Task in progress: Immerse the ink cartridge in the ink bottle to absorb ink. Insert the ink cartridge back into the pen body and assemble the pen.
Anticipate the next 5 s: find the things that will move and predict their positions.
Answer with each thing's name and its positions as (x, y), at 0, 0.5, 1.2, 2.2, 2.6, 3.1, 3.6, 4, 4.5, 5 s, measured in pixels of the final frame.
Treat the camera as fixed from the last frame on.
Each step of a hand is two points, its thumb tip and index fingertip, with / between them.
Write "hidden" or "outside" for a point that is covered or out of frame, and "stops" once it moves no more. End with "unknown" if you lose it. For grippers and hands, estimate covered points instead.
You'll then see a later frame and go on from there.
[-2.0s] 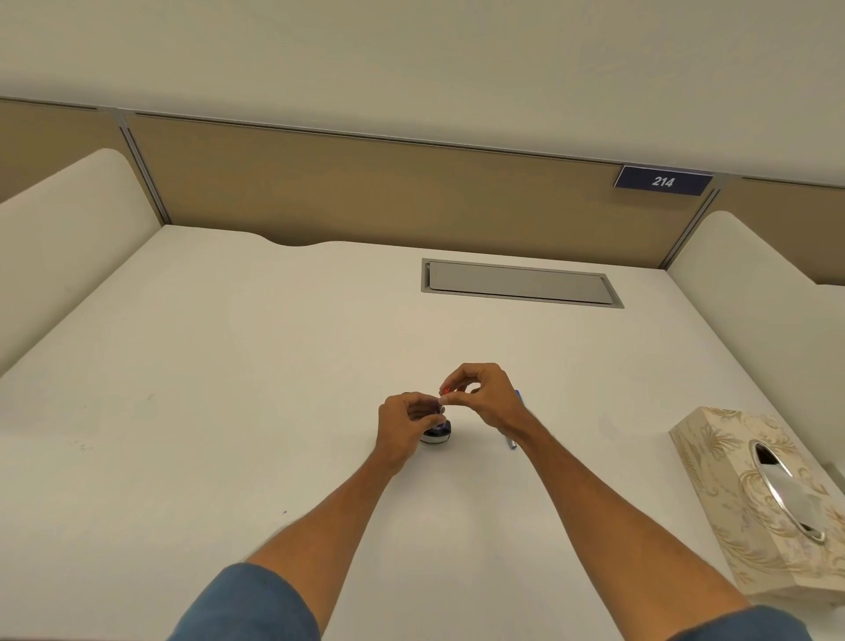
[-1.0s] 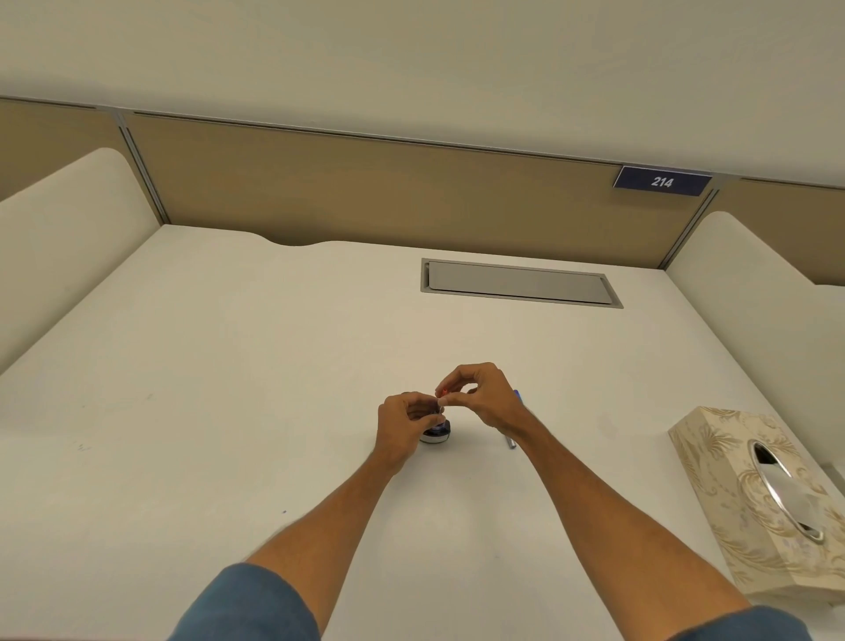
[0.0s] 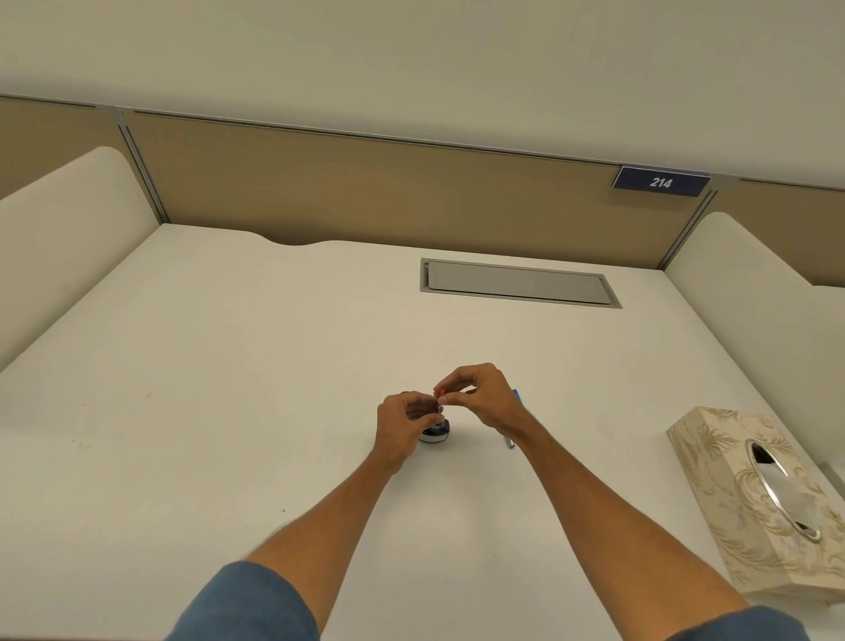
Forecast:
ink cartridge with blue nib and red end: (440, 407) (440, 408) (441, 409) (440, 409) (439, 409) (439, 409) (438, 402) (438, 385) (446, 347) (440, 321)
left hand: (439, 421)/(437, 407) (438, 420)/(436, 407) (438, 421)/(437, 407) (438, 422)/(437, 407) (438, 421)/(437, 408) (438, 421)/(437, 407) (439, 416)/(436, 403) (443, 393)/(437, 381) (421, 330)/(430, 333) (421, 322)/(437, 332)
right hand: (441, 400)/(438, 394) (440, 399)/(437, 393) (438, 402)/(437, 391) (442, 400)/(439, 394) (441, 398)/(441, 392) (440, 399)/(439, 394) (440, 391)/(438, 384) (441, 363)/(435, 352) (461, 325)/(460, 317) (460, 322)/(466, 316)

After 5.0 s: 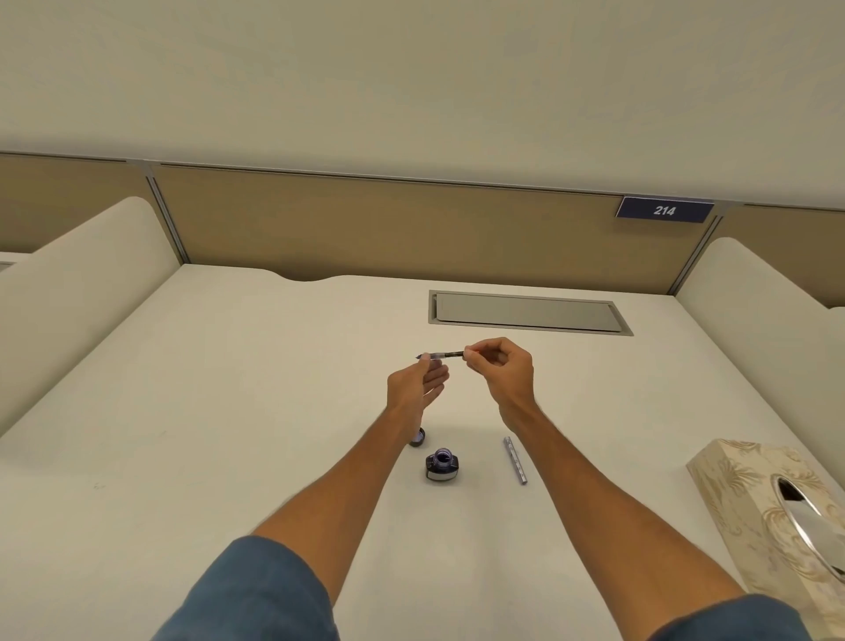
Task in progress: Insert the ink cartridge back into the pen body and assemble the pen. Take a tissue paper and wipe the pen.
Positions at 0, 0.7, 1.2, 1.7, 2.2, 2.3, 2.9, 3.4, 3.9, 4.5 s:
ink cartridge with blue nib and red end: (446, 355) (454, 367) (489, 381) (587, 416) (697, 466) (708, 472) (729, 483) (717, 472) (707, 468) (643, 426)
white tissue: (816, 531) (816, 531) (816, 531) (816, 531) (822, 528) (823, 528) (831, 524) (836, 505) (824, 478) (687, 401)
left hand: (427, 357)/(444, 366) (449, 355)/(456, 360) (483, 367)/(492, 369) (587, 404)/(595, 411) (696, 452)/(705, 462) (711, 458)/(721, 470) (730, 466)/(737, 478) (718, 457)/(725, 468) (706, 452)/(714, 464) (633, 411)/(646, 424)
right hand: (466, 356)/(472, 350) (459, 381)/(465, 375) (507, 377)/(510, 382) (620, 420)/(627, 410) (754, 475)/(768, 464) (773, 491)/(790, 483) outside/(832, 504) outside outside (719, 400)/(716, 398)

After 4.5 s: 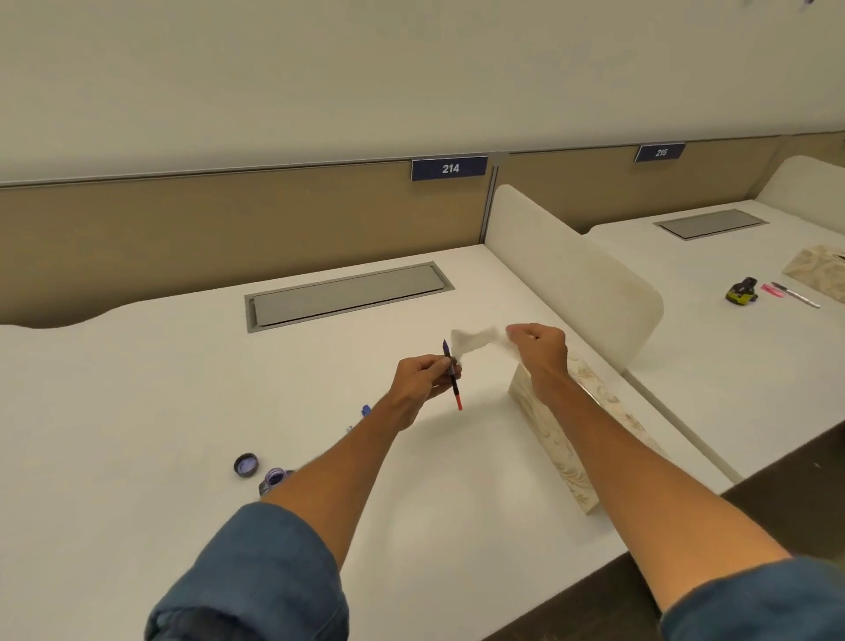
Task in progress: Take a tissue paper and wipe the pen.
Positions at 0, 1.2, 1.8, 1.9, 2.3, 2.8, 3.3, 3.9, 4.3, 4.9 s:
ink cartridge with blue nib and red end: (453, 375) (327, 379) (309, 387) (301, 384) (297, 383) (299, 390) (284, 383) (292, 375) (302, 384) (302, 391)
white tissue: (481, 341) (350, 364) (315, 381) (309, 378) (301, 387) (288, 396) (277, 391) (279, 377) (281, 371) (279, 369)
left hand: (443, 364)/(454, 373) (317, 367)/(325, 367) (301, 374)/(307, 375) (296, 373)/(301, 373) (296, 373)/(287, 369) (298, 373)/(289, 372) (282, 369)/(273, 380) (255, 382)/(268, 374) (277, 373)/(276, 362) (264, 368)/(266, 360)
right hand: (503, 333)/(502, 331) (343, 354)/(347, 337) (315, 356)/(324, 349) (312, 353)/(316, 352) (305, 364)/(302, 358) (300, 369)/(300, 362) (283, 388)/(290, 383) (289, 382)/(295, 375) (290, 388)/(292, 381) (286, 387)/(286, 377)

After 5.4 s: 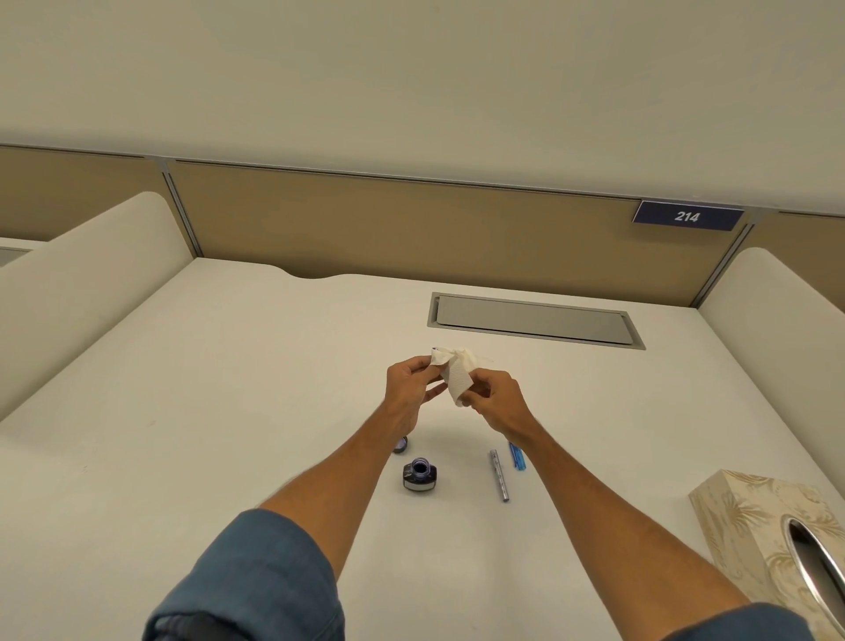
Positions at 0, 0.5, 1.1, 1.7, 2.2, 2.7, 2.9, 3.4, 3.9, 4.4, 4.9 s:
ink cartridge with blue nib and red end: (467, 389) (464, 377) (464, 377) (464, 386) (460, 389) (457, 386) (457, 379) (459, 370) (463, 374) (459, 368) (450, 370)
white tissue: (456, 373) (434, 372) (447, 377) (448, 377) (442, 379) (444, 374) (436, 367) (442, 378) (449, 380) (445, 377) (440, 378)
left hand: (441, 367)/(443, 362) (418, 357)/(418, 358) (436, 369)/(434, 356) (449, 369)/(445, 360) (447, 365)/(443, 361) (446, 360)/(442, 358) (437, 350)/(432, 350) (437, 363)/(444, 358) (452, 386)/(455, 362) (446, 380)/(449, 360) (437, 360)/(443, 358)
right hand: (461, 396)/(459, 386) (472, 389)/(464, 389) (470, 388)/(467, 382) (462, 395)/(462, 392) (457, 396)/(461, 388) (455, 392)/(459, 389) (465, 388)/(459, 392) (469, 375)/(458, 381) (471, 379)/(457, 386) (462, 375)/(450, 379) (452, 378)/(446, 377)

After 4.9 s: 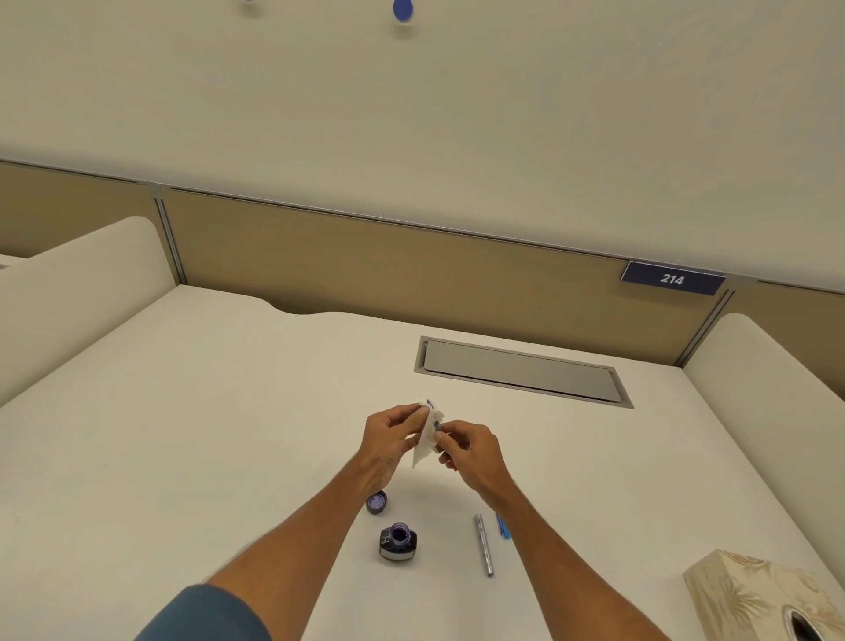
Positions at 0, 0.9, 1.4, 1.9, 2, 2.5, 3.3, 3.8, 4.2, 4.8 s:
ink cartridge with blue nib and red end: (437, 426) (430, 429) (426, 430) (441, 421) (435, 421) (430, 439) (435, 454) (460, 479) (457, 480) (429, 452)
translucent gray pen barrel: (485, 545) (485, 545) (485, 545) (485, 545) (485, 545) (485, 545) (485, 545) (485, 545) (483, 545) (463, 513)
white tissue: (426, 434) (415, 431) (408, 431) (405, 427) (410, 425) (421, 423) (426, 421) (452, 443) (451, 446) (423, 421)
left hand: (424, 415)/(430, 412) (419, 404)/(425, 409) (410, 402)/(415, 408) (396, 401)/(398, 402) (399, 400)/(401, 399) (416, 408)/(410, 402) (431, 416)/(416, 408) (456, 438)/(440, 429) (456, 443)/(439, 433) (427, 415)/(412, 408)
right hand: (439, 434)/(433, 432) (434, 435)/(427, 438) (434, 436)/(425, 446) (448, 425)/(428, 438) (445, 426)/(426, 439) (434, 436)/(418, 457) (459, 437)/(448, 449) (481, 523)/(484, 512) (482, 545)/(483, 528) (470, 515)/(462, 506)

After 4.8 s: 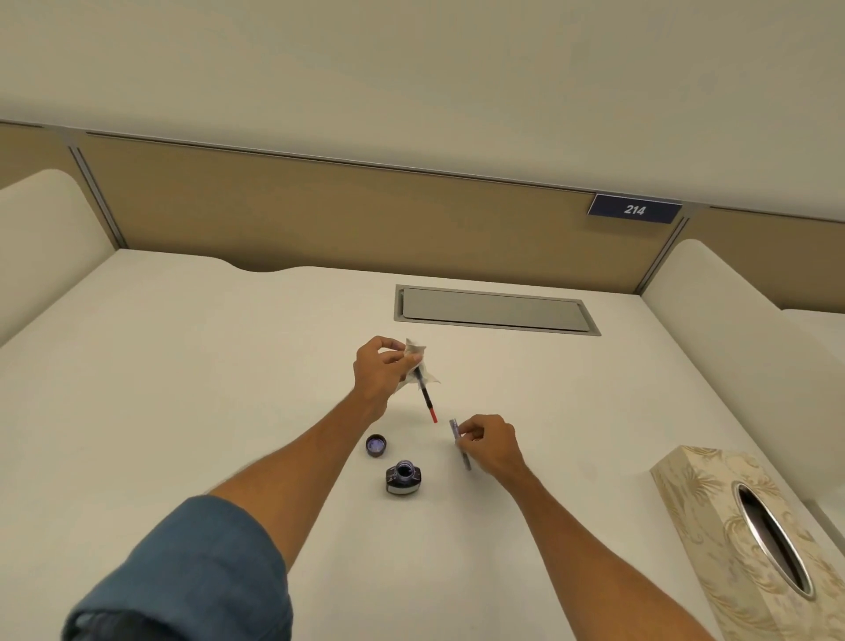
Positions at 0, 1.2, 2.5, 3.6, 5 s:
ink cartridge with blue nib and red end: (425, 393) (403, 383) (400, 371) (404, 369) (412, 371)
translucent gray pen barrel: (461, 444) (420, 414) (410, 407) (415, 405) (423, 406)
white tissue: (416, 365) (393, 369) (395, 356) (399, 354) (408, 356)
left hand: (420, 358)/(404, 353) (401, 361)/(382, 359) (401, 345)/(382, 340) (405, 346)/(385, 342) (414, 347)/(396, 344)
right hand: (467, 445)/(458, 438) (419, 411)/(415, 407) (405, 399)/(402, 393) (406, 397)/(407, 387) (411, 395)/(411, 388)

